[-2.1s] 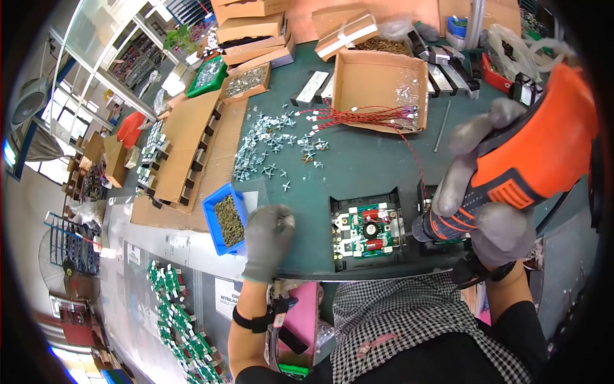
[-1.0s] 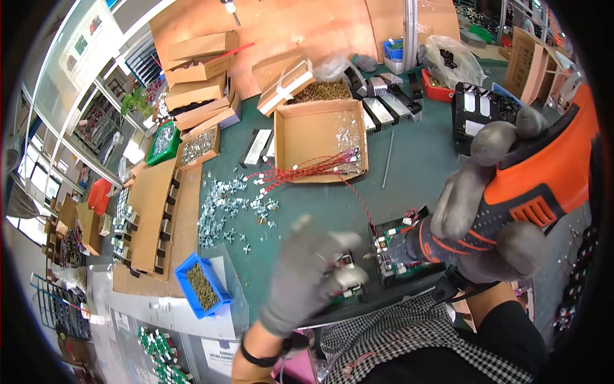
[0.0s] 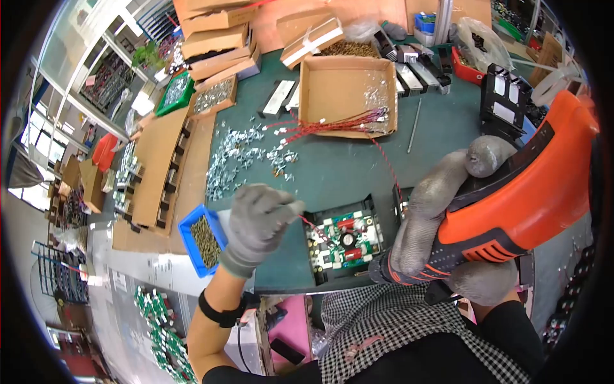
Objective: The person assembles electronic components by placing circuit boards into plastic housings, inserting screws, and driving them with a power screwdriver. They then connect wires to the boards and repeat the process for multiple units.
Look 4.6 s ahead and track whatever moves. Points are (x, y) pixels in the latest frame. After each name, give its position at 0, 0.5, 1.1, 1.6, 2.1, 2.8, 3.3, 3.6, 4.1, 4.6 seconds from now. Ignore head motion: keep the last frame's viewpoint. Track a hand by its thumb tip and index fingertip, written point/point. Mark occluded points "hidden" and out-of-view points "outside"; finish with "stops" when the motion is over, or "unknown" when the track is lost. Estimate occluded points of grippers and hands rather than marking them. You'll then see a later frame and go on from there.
orange power screwdriver: (499, 206) (424, 212) (408, 208) (398, 233) (369, 200) (277, 219) (273, 220) (269, 218) (270, 229) (467, 171)
red twisted wire with white connector: (303, 218) (281, 187) (283, 184) (283, 191) (282, 197) stops
left hand: (289, 215)/(298, 204) (300, 233)/(310, 225) (311, 225)/(311, 225) (314, 231)/(314, 224) (322, 289)/(332, 241) (329, 283)/(329, 238) (310, 262)/(315, 231) (313, 263)/(315, 229) (326, 282)/(325, 236) (326, 286)/(325, 243)
right hand: (447, 276)/(448, 143) (363, 274)/(377, 164) (331, 264)/(343, 184) (318, 276)/(318, 207) (294, 268)/(290, 209) (273, 277)/(263, 210) (279, 269)/(271, 204) (275, 271)/(265, 198) (279, 277)/(265, 205) (366, 235)/(367, 161)

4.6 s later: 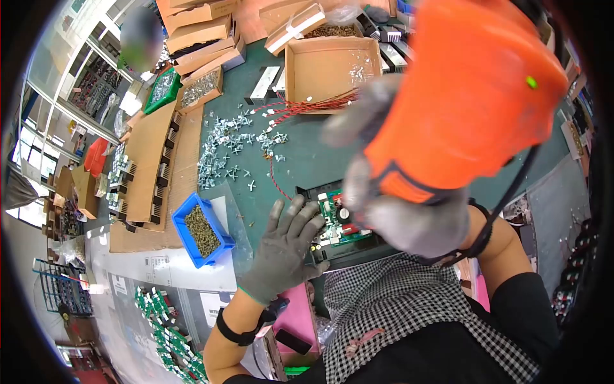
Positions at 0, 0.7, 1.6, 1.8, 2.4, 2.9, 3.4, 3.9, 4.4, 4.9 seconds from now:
orange power screwdriver: (456, 110) (453, 144) (499, 127) (492, 138) (540, 132) (540, 141) (534, 142) (522, 100) (517, 103) (512, 104)
left hand: (326, 265)/(321, 219) (324, 264)/(321, 226) (409, 234)/(411, 184) (408, 231)/(412, 187) (409, 232)/(412, 195) (413, 233)/(411, 195) stops
right hand: (361, 191)/(353, 105) (390, 179)/(392, 127) (445, 168)/(448, 108) (437, 171)/(443, 113) (498, 157)/(512, 100) (496, 164)/(514, 109) (482, 162)/(498, 121) (487, 125)/(494, 93) (473, 130)/(482, 80) (472, 131)/(480, 80)

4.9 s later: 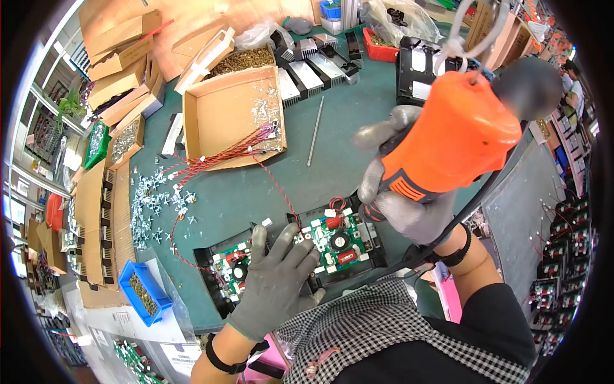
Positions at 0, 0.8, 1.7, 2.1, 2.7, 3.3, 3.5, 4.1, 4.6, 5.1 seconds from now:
orange power screwdriver: (443, 144) (355, 154) (354, 154) (342, 144) (214, 175) (223, 183) (207, 184) (123, 211) (134, 209) (133, 210)
left hand: (321, 292)/(313, 257) (318, 297)/(304, 256) (317, 296)/(302, 256) (314, 314)/(290, 272) (243, 318)/(215, 289) (242, 315)/(221, 287) stops
right hand: (378, 191)/(386, 119) (290, 217)/(279, 140) (286, 216)/(268, 158) (265, 223)/(238, 120) (180, 241)/(179, 180) (200, 238)/(175, 182) (183, 246)/(168, 185) (133, 271)/(116, 231) (138, 271)/(125, 228) (139, 278)/(122, 237)

